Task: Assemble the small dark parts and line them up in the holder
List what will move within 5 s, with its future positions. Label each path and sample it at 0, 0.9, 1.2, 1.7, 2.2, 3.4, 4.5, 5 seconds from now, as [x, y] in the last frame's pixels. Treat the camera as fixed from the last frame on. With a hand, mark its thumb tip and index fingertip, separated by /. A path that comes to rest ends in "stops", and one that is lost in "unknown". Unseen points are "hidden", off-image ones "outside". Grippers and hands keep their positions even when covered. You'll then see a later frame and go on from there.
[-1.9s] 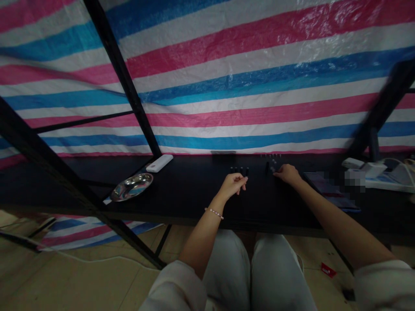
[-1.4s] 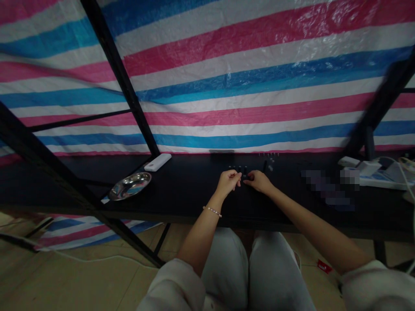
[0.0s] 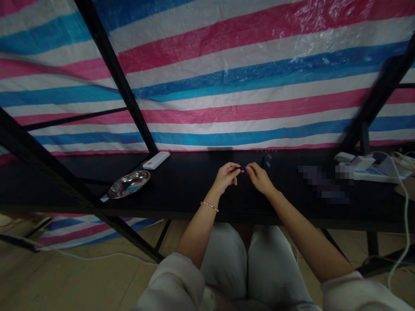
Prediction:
small black tube: [241, 168] [239, 166] [239, 167] [236, 166] [232, 164] [245, 173] [263, 161] [263, 162]
small clear cap: hidden hidden hidden hidden [241, 167] [248, 173] [265, 165] [267, 165]
left hand: [241, 170]/[240, 167] [237, 165]/[236, 169] [237, 164]/[235, 169] [241, 168]/[240, 166] [236, 163]/[233, 165] [247, 175]/[246, 176] [246, 176]/[245, 181] [246, 177]/[245, 182]
right hand: [248, 168]/[245, 171] [248, 168]/[247, 170] [247, 169]/[245, 170] [245, 173]/[240, 169] [246, 171]/[244, 169] [248, 176]/[248, 177] [263, 166]/[265, 168] [266, 168]/[267, 168]

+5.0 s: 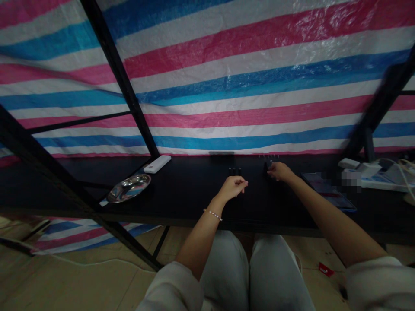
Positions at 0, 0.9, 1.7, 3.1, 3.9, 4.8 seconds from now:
small clear cap: [270, 170] [272, 170] [278, 172] [269, 173] stops
right hand: [268, 173]/[269, 173] [272, 176]/[274, 176] [281, 173]/[281, 169] [276, 167]/[274, 166] [275, 167]/[272, 166] [279, 169]/[277, 173]

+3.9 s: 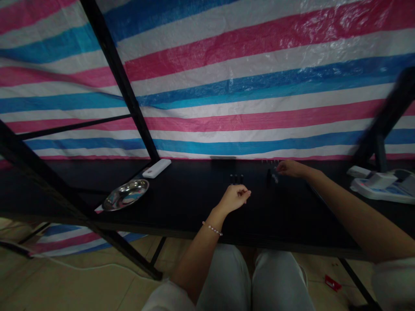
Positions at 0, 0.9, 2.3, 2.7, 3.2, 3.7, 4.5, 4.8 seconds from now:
small clear cap: hidden hidden hidden hidden [248, 183] [247, 184] [283, 182] [279, 184]
left hand: [251, 193]/[249, 199] [248, 189]/[247, 195] [244, 181]/[244, 181] [244, 180]/[243, 183] [239, 175]/[237, 186] [248, 185]/[245, 182] [248, 185]/[243, 186] [251, 188]/[248, 188]
right hand: [280, 174]/[277, 173] [285, 177]/[282, 181] [245, 190]/[242, 188] [250, 184]/[247, 187] [250, 185]/[246, 185] [247, 188]/[245, 188] [282, 183]/[283, 185] [279, 186]/[280, 186]

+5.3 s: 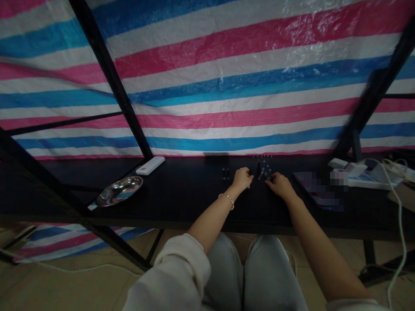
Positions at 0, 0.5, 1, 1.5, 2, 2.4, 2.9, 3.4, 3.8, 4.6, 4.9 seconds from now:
small clear cap: hidden hidden hidden hidden hidden hidden hidden [236, 177] [236, 179] [271, 181] [278, 179]
left hand: [253, 177]/[253, 176] [256, 179]/[254, 178] [235, 175]/[235, 174] [230, 175]/[230, 167] [239, 169]/[238, 169] [240, 174]/[239, 174] [239, 174]/[237, 175] [236, 171]/[232, 176] [233, 170]/[229, 173] [240, 180]/[238, 176] [240, 180]/[238, 177]
right hand: [268, 181]/[271, 177] [272, 182]/[272, 178] [277, 173]/[274, 173] [268, 177]/[265, 180] [251, 170]/[250, 174] [243, 171]/[243, 180] [238, 177]/[239, 183] [238, 179]/[237, 179] [239, 183]/[238, 183] [270, 184]/[270, 188] [277, 183]/[279, 187]

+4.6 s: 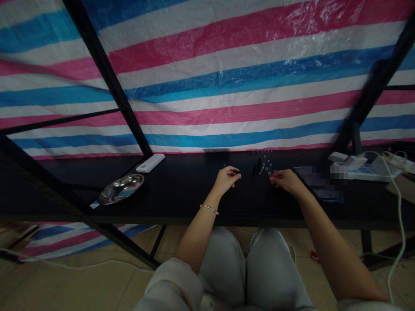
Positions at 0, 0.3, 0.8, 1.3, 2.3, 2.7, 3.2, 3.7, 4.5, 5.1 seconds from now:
small black tube: [235, 172] [235, 172] [236, 172] [240, 175] [254, 172] stops
small black tube: hidden hidden hidden [225, 168] [225, 168] [225, 168] [223, 167] [234, 170] stops
left hand: [241, 176]/[239, 172] [241, 176]/[239, 172] [242, 175]/[239, 174] [246, 178]/[243, 178] [257, 179]/[251, 176] [231, 189]/[225, 190] [229, 170]/[224, 167] [237, 171]/[238, 169] [235, 167]/[232, 172] [239, 171]/[236, 173]
right hand: [270, 179]/[271, 182] [277, 177]/[279, 182] [272, 176]/[274, 177] [269, 176]/[271, 177] [277, 180]/[276, 179] [278, 174]/[279, 176] [249, 168]/[248, 169] [240, 172]/[238, 176] [239, 174]/[238, 176] [237, 178]/[236, 179]

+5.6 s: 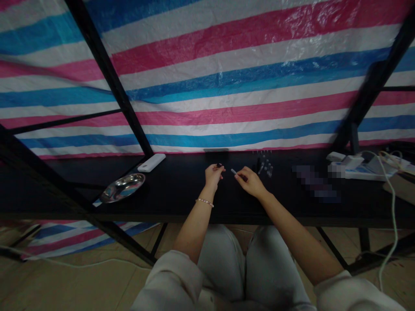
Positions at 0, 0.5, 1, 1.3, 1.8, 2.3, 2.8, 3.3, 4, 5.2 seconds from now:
small black tube: [220, 166] [225, 170] [226, 170] [227, 170] [250, 173] [252, 175] [252, 175] [252, 174] [228, 169] [236, 175]
small clear cap: [233, 171] [261, 173] [271, 175] [270, 176] [270, 176] [271, 176] [269, 175] [270, 174] [243, 167] [240, 174]
left hand: [224, 166]/[222, 165] [230, 167]/[227, 170] [231, 168]/[228, 170] [232, 168]/[229, 171] [256, 178]/[251, 178] [256, 180]/[252, 178] [256, 179]/[252, 176] [255, 178]/[252, 179] [233, 172]/[232, 170] [238, 177]/[238, 174]
right hand: [236, 176]/[236, 179] [260, 178]/[260, 180] [272, 177]/[273, 179] [270, 178]/[272, 180] [270, 179]/[272, 176] [272, 180]/[272, 175] [270, 176]/[273, 177] [270, 176]/[273, 180] [244, 173]/[243, 175] [242, 178]/[236, 172]

